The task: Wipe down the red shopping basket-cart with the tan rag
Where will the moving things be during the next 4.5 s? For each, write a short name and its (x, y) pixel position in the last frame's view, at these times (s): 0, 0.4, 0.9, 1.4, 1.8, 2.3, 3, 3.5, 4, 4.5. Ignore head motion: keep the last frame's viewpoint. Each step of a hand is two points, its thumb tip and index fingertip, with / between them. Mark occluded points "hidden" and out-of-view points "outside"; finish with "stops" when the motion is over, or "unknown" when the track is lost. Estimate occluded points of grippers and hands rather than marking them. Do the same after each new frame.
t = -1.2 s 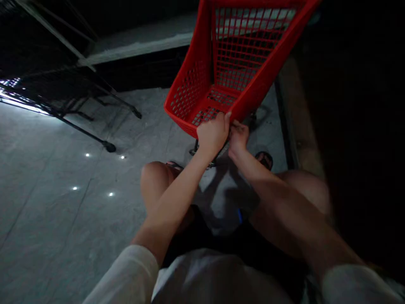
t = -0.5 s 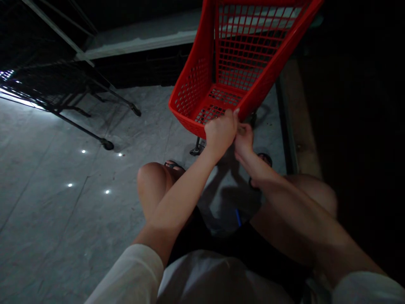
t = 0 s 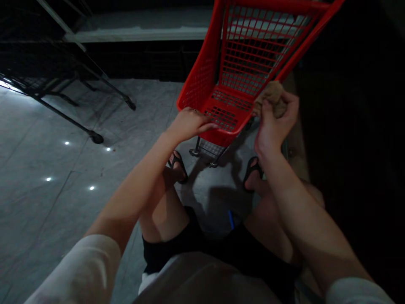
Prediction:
red shopping basket-cart: (237, 72) (245, 69) (250, 63) (261, 62) (263, 61) (265, 62) (259, 64) (253, 68) (246, 67) (221, 68)
tan rag: (271, 99) (239, 116) (247, 114) (284, 108) (240, 107) (260, 110) (243, 108) (279, 109) (256, 115) (287, 114)
left hand: (220, 127)/(211, 125) (221, 126)/(217, 122) (222, 115)/(217, 117) (229, 117)/(230, 114) (232, 119)/(234, 116) (241, 117)/(249, 111) (235, 117)/(237, 112) (236, 119)/(232, 115) (237, 124)/(226, 120) (250, 141)/(239, 134)
right hand: (258, 108)/(264, 98) (241, 126)/(234, 115) (245, 128)/(234, 119) (283, 118)/(279, 103) (243, 121)/(234, 107) (260, 119)/(256, 111) (243, 120)/(235, 110) (279, 122)/(279, 108) (261, 128)/(258, 116) (281, 125)/(290, 115)

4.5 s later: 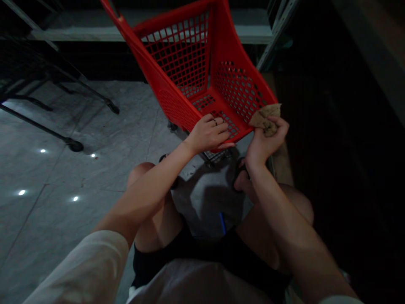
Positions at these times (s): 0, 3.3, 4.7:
red shopping basket-cart: (199, 74) (130, 86) (136, 85)
tan rag: (266, 118) hidden (198, 145)
left hand: (233, 145)/(223, 138) (189, 137)/(191, 122) (192, 138)/(201, 129)

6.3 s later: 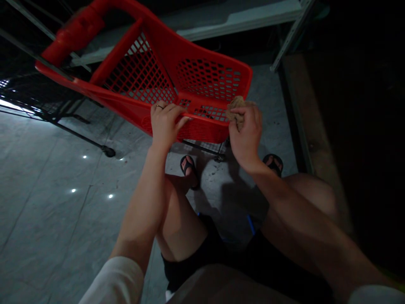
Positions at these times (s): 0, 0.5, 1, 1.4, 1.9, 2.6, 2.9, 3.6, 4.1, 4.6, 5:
red shopping basket-cart: (165, 79) (181, 82) (188, 81) (189, 77) (203, 73) (213, 72) (207, 69) (204, 68) (203, 70) (196, 74) (193, 72)
tan rag: (236, 111) (228, 113) (289, 86) (237, 87) (279, 79) (235, 78) (278, 70) (261, 74) (215, 79) (193, 78) (228, 80)
left hand: (190, 114)/(187, 113) (224, 108)/(226, 104) (190, 99)/(185, 95) (199, 96)/(193, 96) (197, 96)/(195, 83) (202, 93)/(197, 86) (200, 96)/(199, 85) (149, 82)/(111, 63) (144, 87)/(118, 64) (148, 87)/(125, 64) (148, 89)/(127, 61)
right hand: (236, 124)/(230, 113) (233, 122)/(226, 112) (291, 98)/(284, 81) (240, 104)/(230, 88) (283, 95)/(270, 81) (245, 97)/(229, 82) (277, 88)/(267, 70) (265, 93)/(250, 75) (229, 101)/(212, 87) (211, 101)/(192, 83) (235, 99)/(219, 85)

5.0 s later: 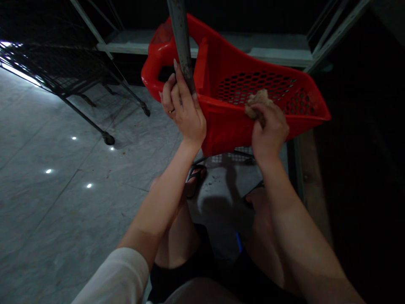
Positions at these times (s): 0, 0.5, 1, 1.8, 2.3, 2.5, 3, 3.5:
tan rag: (258, 104) (269, 106) (229, 108) (250, 112) (261, 112) (273, 111) (279, 115) (279, 119)
right hand: (259, 121)/(249, 106) (269, 125)/(264, 109) (227, 125)/(218, 116) (251, 124)/(249, 110) (257, 125)/(256, 114) (269, 123)/(270, 113) (270, 123)/(274, 117) (271, 126)/(279, 118)

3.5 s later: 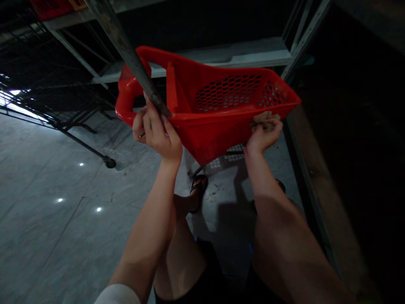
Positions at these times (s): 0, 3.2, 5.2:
red shopping basket-cart: (212, 101) (199, 105) (195, 111)
left hand: (162, 118)/(148, 100) (217, 130)/(223, 115) (245, 125)/(252, 110)

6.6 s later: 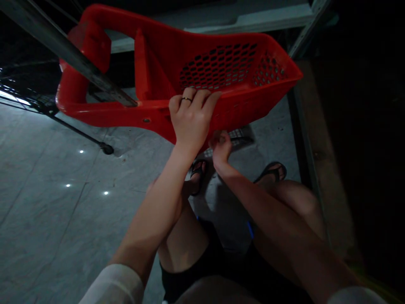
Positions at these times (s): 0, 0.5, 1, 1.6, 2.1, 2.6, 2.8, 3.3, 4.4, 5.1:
red shopping basket-cart: (193, 84) (188, 80) (185, 79) (183, 81) (180, 83) (183, 81) (183, 81) (185, 79) (180, 78) (184, 77)
tan rag: hidden (254, 106) (212, 132) (210, 145) (208, 120) (204, 135) (202, 110) (212, 139) (198, 112) (201, 155)
left hand: (219, 107)/(223, 92) (204, 110)/(217, 104) (196, 106)/(203, 87) (191, 105)/(201, 90) (173, 113)/(180, 88) (170, 114)/(178, 94) (174, 113)/(178, 92) (171, 112)/(180, 91) (158, 113)/(164, 88) (157, 114)/(161, 91)

